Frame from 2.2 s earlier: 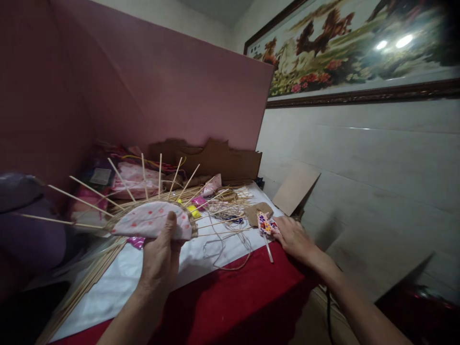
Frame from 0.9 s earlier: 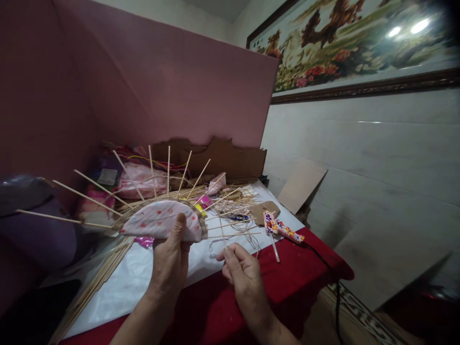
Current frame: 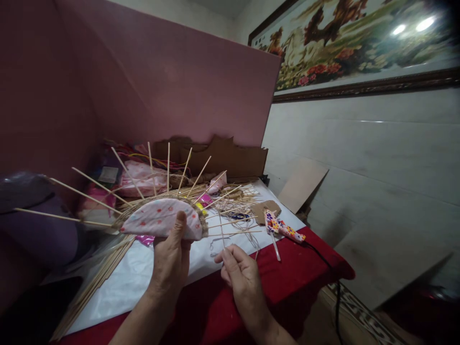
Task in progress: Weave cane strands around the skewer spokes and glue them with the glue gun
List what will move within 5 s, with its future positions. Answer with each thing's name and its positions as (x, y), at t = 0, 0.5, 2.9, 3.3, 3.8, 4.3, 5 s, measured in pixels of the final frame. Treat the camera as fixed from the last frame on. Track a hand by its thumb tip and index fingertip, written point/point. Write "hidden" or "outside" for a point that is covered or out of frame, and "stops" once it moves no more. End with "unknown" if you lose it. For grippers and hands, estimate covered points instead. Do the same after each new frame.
semicircular pink-dotted base with skewer spokes: (162, 219) (162, 220) (182, 220) (199, 223) (214, 220) (212, 224) (209, 230)
thin tan cane strand: (223, 240) (222, 240) (235, 234) (251, 233) (251, 233) (218, 246) (229, 190)
left hand: (185, 212)/(181, 213) (185, 213)/(180, 211) (190, 219)/(208, 222) (199, 220)/(212, 217) (196, 215)/(203, 205) unknown
right hand: (225, 249)/(218, 265) (224, 250)/(217, 265) (213, 245)/(209, 234) (218, 232)/(217, 226) (227, 227)/(225, 228) (210, 246)/(206, 272) (243, 198)/(232, 182)

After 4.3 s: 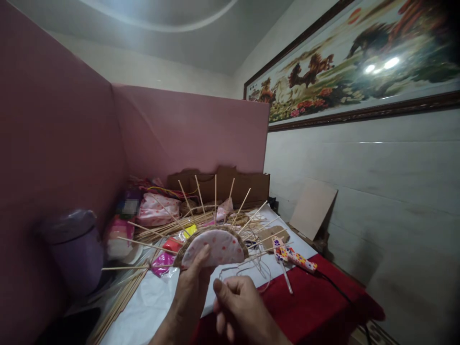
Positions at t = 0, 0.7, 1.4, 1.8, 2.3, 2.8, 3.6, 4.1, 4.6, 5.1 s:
semicircular pink-dotted base with skewer spokes: (220, 249) (218, 254) (218, 254) (218, 253) (215, 251) (213, 248) (207, 245) stops
thin tan cane strand: (226, 270) (233, 217) (240, 222) (243, 222) (253, 240) (265, 257) (262, 260) (264, 266) stops
right hand: (219, 269)/(216, 298) (246, 224)/(236, 209) (257, 227)/(245, 219) (257, 227)/(245, 218) (259, 245)/(258, 236) (244, 290)/(237, 295) (260, 283)/(259, 266) (278, 294)/(254, 272) (267, 293)/(259, 269) (282, 281)/(271, 276)

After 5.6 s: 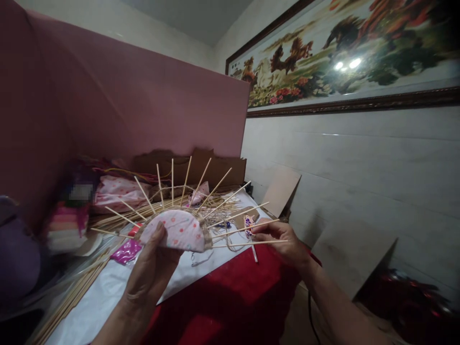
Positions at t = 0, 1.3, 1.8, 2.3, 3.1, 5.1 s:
thin tan cane strand: (231, 246) (232, 249) (231, 253) (227, 251) (212, 241) (215, 237)
right hand: (255, 237)/(253, 233) (270, 220)/(273, 215) (255, 222)/(258, 215) (225, 231)/(229, 225) (206, 231)/(208, 228) (217, 244)/(223, 234)

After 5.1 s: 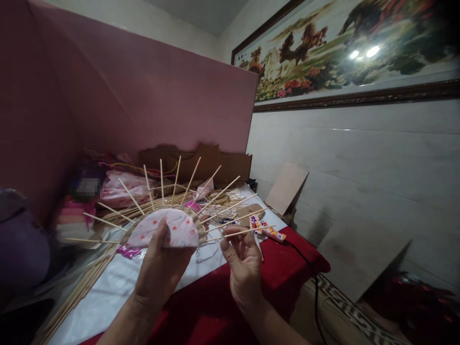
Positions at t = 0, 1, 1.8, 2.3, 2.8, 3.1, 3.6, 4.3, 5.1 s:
thin tan cane strand: (221, 236) (222, 231) (221, 231) (219, 230) (219, 227) stops
right hand: (223, 242)/(229, 232) (226, 237)/(230, 236) (228, 236)/(227, 238) (226, 236)/(226, 235) (226, 233)/(228, 230) (224, 233)/(229, 230) (224, 229)/(225, 229) stops

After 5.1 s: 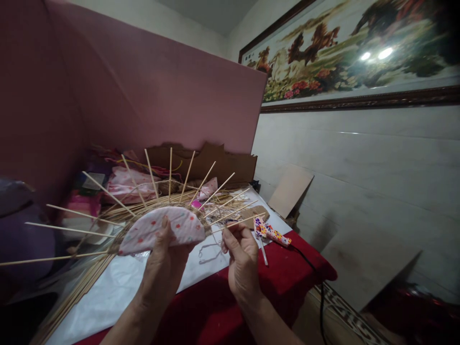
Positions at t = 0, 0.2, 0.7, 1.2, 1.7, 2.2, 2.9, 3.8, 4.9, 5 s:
semicircular pink-dotted base with skewer spokes: (162, 229) (162, 229) (161, 230) (160, 230) (157, 229) (156, 229) (159, 229) (159, 229) (147, 227) (147, 227)
floral-patterned glue gun: (267, 230) (267, 230) (267, 230) (267, 230) (266, 230) (265, 233) (268, 231) (266, 232) (255, 224) (255, 224)
left hand: (170, 218)/(181, 216) (171, 218)/(181, 216) (169, 218)/(182, 216) (176, 219)/(180, 216) (171, 218)/(175, 213) (171, 217)/(176, 213) (176, 217)/(180, 214) (177, 216)/(179, 213) (166, 214)/(167, 211) (166, 214)/(166, 211)
right hand: (226, 230)/(229, 230) (227, 230)/(230, 228) (228, 230)/(230, 229) (264, 222)/(262, 226) (265, 239)/(259, 227) (270, 241)/(264, 233) (274, 237)/(266, 229) (270, 237)/(259, 225) unknown

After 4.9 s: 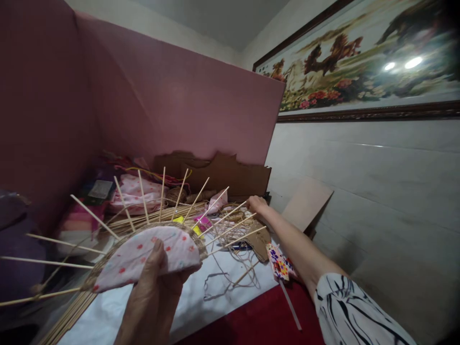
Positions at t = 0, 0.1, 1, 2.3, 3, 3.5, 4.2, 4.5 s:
semicircular pink-dotted base with skewer spokes: (146, 256) (147, 256) (156, 257) stops
floral-patterned glue gun: (281, 264) (281, 264) (290, 276) (283, 270) (284, 271) stops
left hand: (170, 239)/(171, 233) (170, 239)/(170, 234) (177, 244)/(179, 241) stops

